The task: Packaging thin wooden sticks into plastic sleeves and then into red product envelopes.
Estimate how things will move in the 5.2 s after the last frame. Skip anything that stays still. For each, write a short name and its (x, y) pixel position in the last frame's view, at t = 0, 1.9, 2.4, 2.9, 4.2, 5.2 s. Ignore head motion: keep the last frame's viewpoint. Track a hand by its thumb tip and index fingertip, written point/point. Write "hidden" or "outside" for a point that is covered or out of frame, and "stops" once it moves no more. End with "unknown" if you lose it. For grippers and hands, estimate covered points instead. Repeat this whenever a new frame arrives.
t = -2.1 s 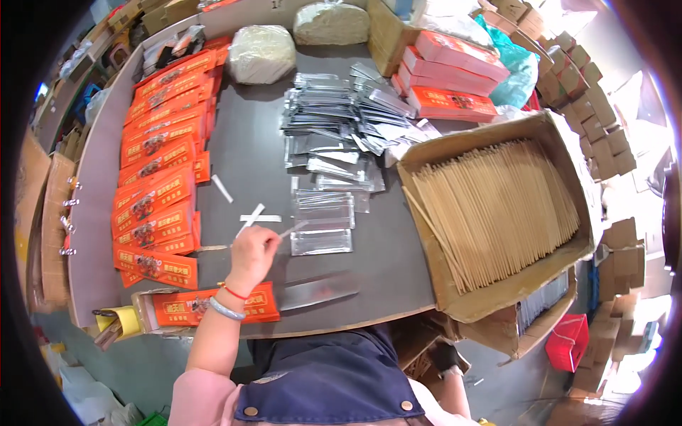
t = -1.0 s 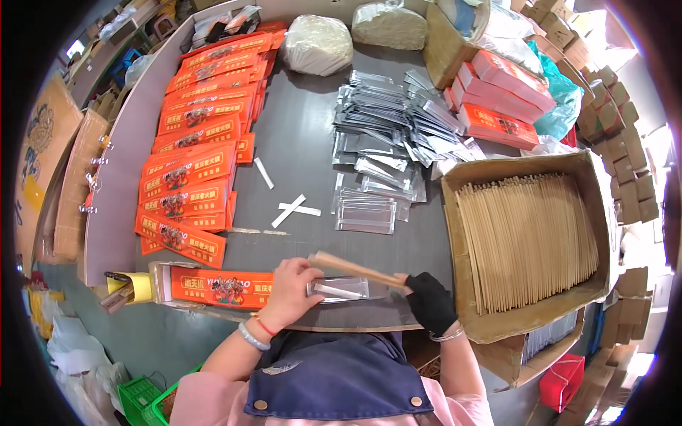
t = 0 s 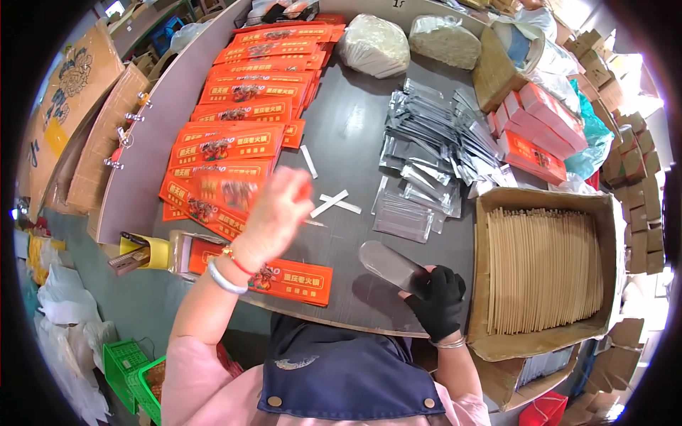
flat metal guide blade: (399, 269) (408, 281) (408, 281) (400, 267) (381, 287) (381, 287)
red printed envelope: (241, 193) (219, 165) (219, 165) hidden hidden hidden
red printed envelope: (262, 275) (260, 270) (287, 276) (233, 178) (208, 205) (208, 205)
pair of wooden sticks: hidden (386, 281) (370, 282) hidden hidden hidden
pair of wooden sticks: hidden hidden hidden hidden (488, 259) (375, 286)
silvery plastic sleeve: (403, 222) (371, 285) (371, 286) hidden hidden hidden
silvery plastic sleeve: hidden (399, 223) (399, 223) (399, 223) (400, 224) (364, 290)
white wrapped toothpick: (329, 203) (359, 280) hidden hidden hidden hidden
white wrapped toothpick: (341, 203) (341, 203) (341, 203) (341, 203) (399, 226) hidden
left hand: (300, 227)/(304, 214) (339, 295)/(339, 268) (349, 298)/(361, 264) (298, 222)/(299, 206) (384, 229)/(385, 218) (341, 305)/(348, 269)
right hand: (397, 302)/(418, 276) (431, 300)/(429, 288) (370, 295)/(375, 276) (398, 298)/(420, 274) (485, 296)/(492, 295) (399, 294)/(404, 285)

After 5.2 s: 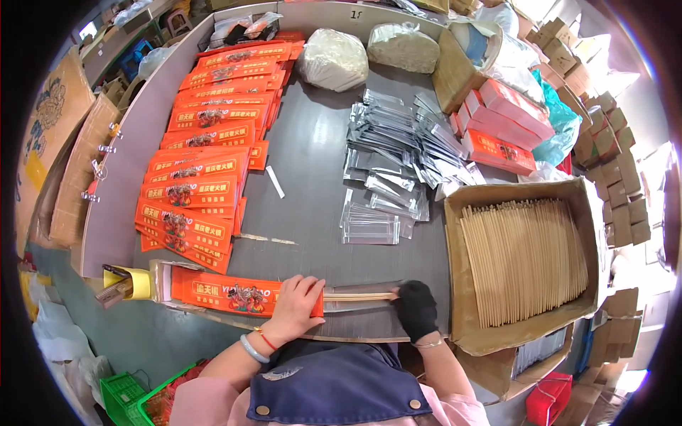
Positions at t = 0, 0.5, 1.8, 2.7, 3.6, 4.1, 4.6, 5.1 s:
flat metal guide blade: (362, 296) (353, 290) (351, 302) (351, 302) (351, 302) (374, 297) (367, 295) (344, 301)
red printed envelope: (254, 296) (231, 259) (195, 169) (195, 169) (195, 169) (195, 169) (195, 169) hidden
red printed envelope: hidden (235, 292) (235, 292) (235, 292) (249, 295) (256, 295) (220, 237) (192, 179)
pair of wooden sticks: hidden hidden (472, 261) (464, 257) (367, 305) hidden hidden hidden
silvery plastic sleeve: (371, 231) (371, 231) (371, 231) (377, 232) (334, 305) hidden hidden hidden
white wrapped toothpick: hidden hidden (330, 224) (363, 246) (332, 312) hidden hidden hidden
left hand: (325, 318)/(328, 283) (309, 284)/(312, 282) (328, 206)/(323, 203) (356, 243)/(356, 231) (318, 320)/(316, 287) (330, 308)/(338, 296) (311, 300)/(284, 262) (309, 282)/(285, 248)
right hand: (383, 303)/(386, 293) (369, 314)/(384, 285) (473, 294)/(484, 290) (470, 292)/(476, 290) (374, 311)/(373, 300) (345, 315)/(353, 285) (371, 314)/(387, 287) (330, 315)/(336, 285)

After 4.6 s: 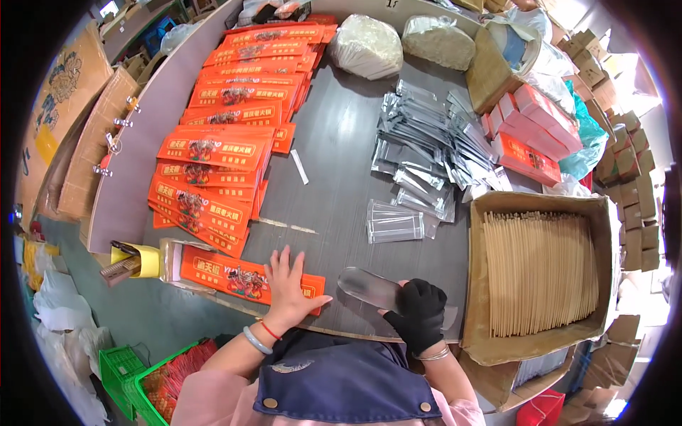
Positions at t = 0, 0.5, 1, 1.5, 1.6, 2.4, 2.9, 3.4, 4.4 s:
flat metal guide blade: (382, 292) (358, 296) (363, 293) (363, 293) (363, 293) (363, 293) (406, 283) (421, 293) (421, 293)
red printed envelope: (238, 223) (212, 160) (212, 160) (212, 160) (212, 160) (212, 160) hidden hidden hidden
red printed envelope: (252, 280) (255, 275) (252, 280) (252, 280) (252, 280) (280, 286) (215, 152) (206, 152) hidden
pair of wooden sticks: hidden hidden (486, 260) (486, 261) (490, 263) (357, 284) hidden hidden hidden
silvery plastic sleeve: (395, 227) (395, 227) (395, 227) (397, 230) (388, 250) hidden hidden hidden hidden
white wrapped toothpick: (299, 166) (299, 166) (338, 185) (392, 231) (390, 249) hidden hidden hidden hidden
left hand: (324, 292)/(300, 251) (324, 273)/(302, 237) (331, 196)/(327, 197) (380, 240)/(380, 229) (375, 261)/(374, 248) (346, 305)/(356, 272) (251, 194)/(264, 171) (248, 211)/(229, 157) (266, 149)/(274, 113)
right hand: (384, 311)/(403, 286) (342, 309)/(352, 279) (485, 299)/(494, 298) (487, 303)/(494, 299) (490, 303)/(496, 296) (358, 306)/(365, 284) (413, 295)/(431, 273) (512, 156)/(515, 157) (522, 140)/(538, 151)

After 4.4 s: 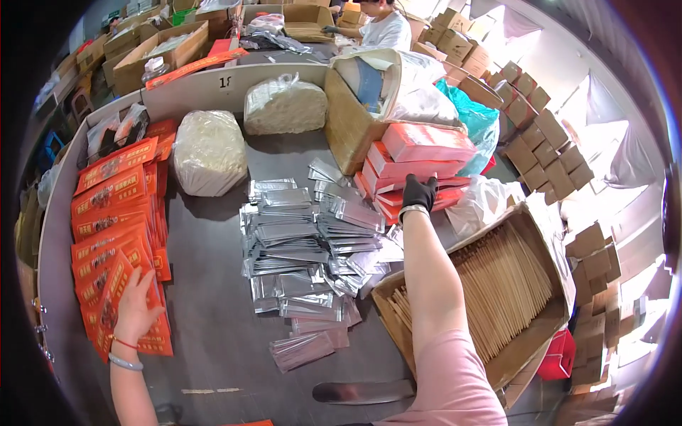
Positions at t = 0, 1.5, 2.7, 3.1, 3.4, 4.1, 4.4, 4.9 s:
stack of red envelopes: (420, 200) (433, 195) outside outside outside outside outside outside
left hand: (158, 314)/(147, 271) (207, 344)/(196, 313) outside outside outside outside/(220, 422) outside outside/(240, 410)
right hand: (415, 176)/(437, 176) (429, 186)/(438, 191) (405, 421)/(407, 421) outside (367, 423)/(382, 398) (319, 407)/(316, 386) outside/(303, 410) outside/(270, 421)

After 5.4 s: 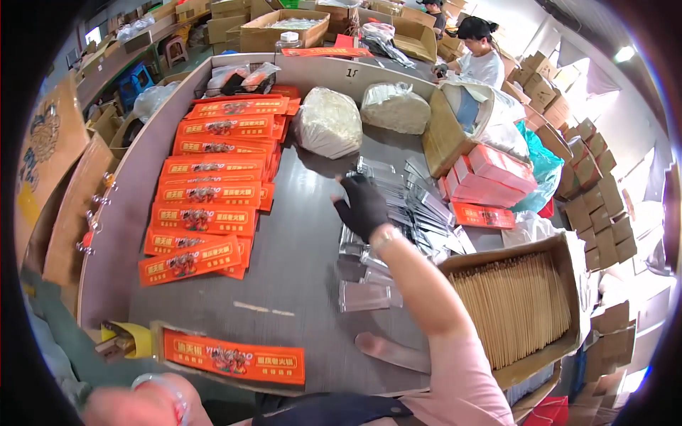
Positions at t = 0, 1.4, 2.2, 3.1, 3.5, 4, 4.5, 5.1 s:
plastic bag of wrapped toothpicks: (328, 124) (322, 190) (324, 194) (322, 192) (337, 170) (335, 184) (338, 166) (340, 167)
left hand: (159, 408)/(153, 398) (239, 205)/(249, 188) (319, 189)/(320, 184) (323, 165)/(315, 162) (348, 131)/(348, 129) (340, 191)/(336, 167) (327, 210)/(314, 176) (325, 209)/(323, 178)
right hand: (335, 199)/(340, 180) (333, 227)/(334, 230) (330, 180)/(329, 168) (341, 143)/(340, 140) (378, 106)/(372, 98) (341, 171)/(339, 144) (346, 185)/(351, 142) (344, 141)/(340, 137)

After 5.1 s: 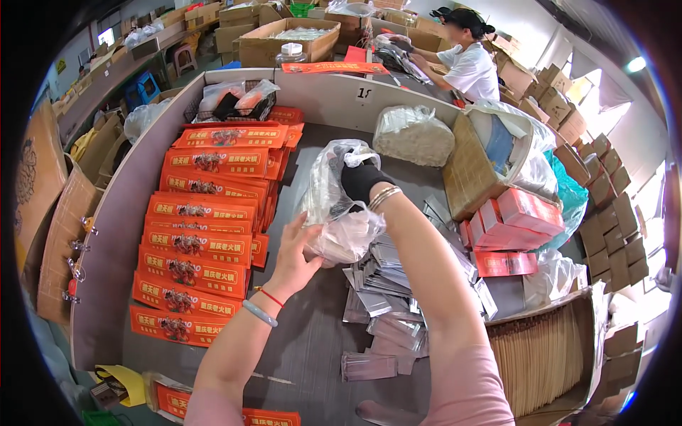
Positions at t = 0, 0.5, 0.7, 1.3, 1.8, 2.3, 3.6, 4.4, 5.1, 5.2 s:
flat metal guide blade: (394, 415) (394, 415) (394, 415) (394, 415) (394, 415) (394, 415) (394, 415) (394, 415) outside outside
plastic bag of wrapped toothpicks: (340, 203) (392, 196) (339, 204) (355, 203) (346, 200) stops
bunch of white wrapped toothpicks: hidden hidden hidden hidden (362, 156) (389, 102) (312, 315) stops
bunch of silvery plastic sleeves: (379, 293) (379, 293) (379, 293) (379, 293) (379, 293) (379, 293) (384, 286) (372, 343) (363, 352) (363, 352)
left hand: (321, 260)/(318, 225) (348, 254)/(333, 211) (322, 255)/(306, 214) (334, 252)/(315, 209) (329, 251)/(304, 209) (325, 259)/(300, 219) (329, 384)/(329, 369) (281, 406)/(277, 392) (305, 425)/(285, 401) (303, 423)/(276, 398)
right hand: (344, 174)/(340, 167) (380, 170)/(380, 156) (342, 181)/(351, 162) (374, 179)/(350, 181) (362, 174)/(371, 148) (386, 151)/(416, 89) (382, 279)/(382, 246) (378, 356)/(373, 326) outside/(384, 422) outside/(374, 420)

